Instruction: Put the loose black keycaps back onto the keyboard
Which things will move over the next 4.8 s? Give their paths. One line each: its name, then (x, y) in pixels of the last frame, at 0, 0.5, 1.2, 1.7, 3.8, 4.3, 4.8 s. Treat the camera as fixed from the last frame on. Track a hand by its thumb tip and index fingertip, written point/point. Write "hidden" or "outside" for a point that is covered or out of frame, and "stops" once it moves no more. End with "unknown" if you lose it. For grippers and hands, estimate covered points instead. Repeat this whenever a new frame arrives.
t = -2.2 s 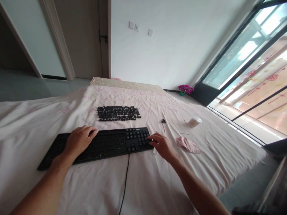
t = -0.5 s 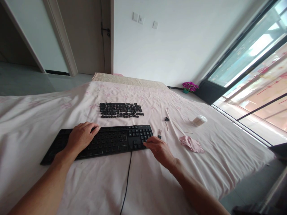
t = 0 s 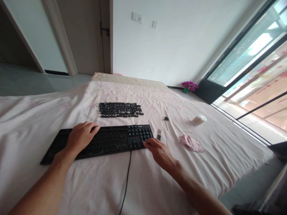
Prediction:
black keycap: (166, 119) (166, 119) (166, 119) (166, 119) hidden (161, 119) (156, 126)
right hand: (148, 146)/(143, 146) (149, 147)/(143, 146) (149, 146)/(143, 145) (148, 146)/(143, 145) (166, 120)/(164, 120) (162, 119)/(160, 119) (158, 126)/(157, 122)

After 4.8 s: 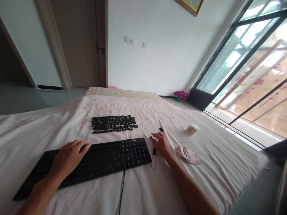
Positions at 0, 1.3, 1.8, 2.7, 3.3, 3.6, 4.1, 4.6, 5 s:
black keycap: (151, 138) (123, 161) (123, 160) (123, 160) (123, 161) (123, 161) (122, 162) (125, 163) (128, 168)
left hand: (89, 146)/(89, 145) (122, 159)/(121, 155) (122, 158)/(120, 156) (123, 160)/(122, 156) (122, 158)/(120, 155) (122, 158)/(119, 155) (121, 157)/(121, 156) (124, 161)/(122, 157) (129, 167)/(127, 164)
right hand: (153, 139)/(152, 134) (122, 163)/(119, 156) (124, 161)/(121, 156) (125, 159)/(123, 155) (123, 163)/(123, 159) (123, 163)/(124, 161) (120, 165)/(121, 160) (126, 169)/(122, 164) (130, 172)/(125, 169)

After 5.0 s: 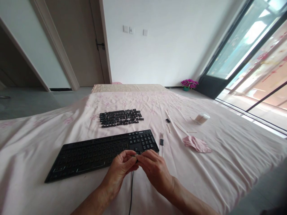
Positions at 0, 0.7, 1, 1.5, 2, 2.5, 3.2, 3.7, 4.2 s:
black keycap: (136, 157) (158, 148) stops
left hand: (137, 157)/(135, 154) (128, 149)/(129, 146) (100, 136)/(101, 132) (95, 138)/(96, 135) (95, 139)/(97, 136) stops
right hand: (138, 161)/(133, 158) (157, 149)/(156, 148) (156, 149)/(154, 148) (153, 149)/(152, 151) (154, 150)/(154, 153) (158, 152)/(152, 149) (165, 140)/(159, 138) (171, 118)/(168, 116) (168, 120)/(166, 117)

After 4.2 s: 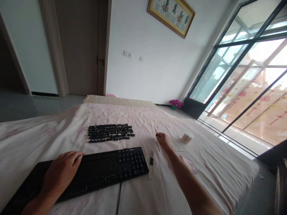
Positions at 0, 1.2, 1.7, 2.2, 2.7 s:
black keycap: (157, 136) (148, 141) (148, 141) (145, 157) (144, 162)
right hand: (158, 137)/(156, 134) (149, 143)/(146, 140) (149, 144)/(147, 141) (147, 163)/(144, 157) (146, 168)/(142, 163)

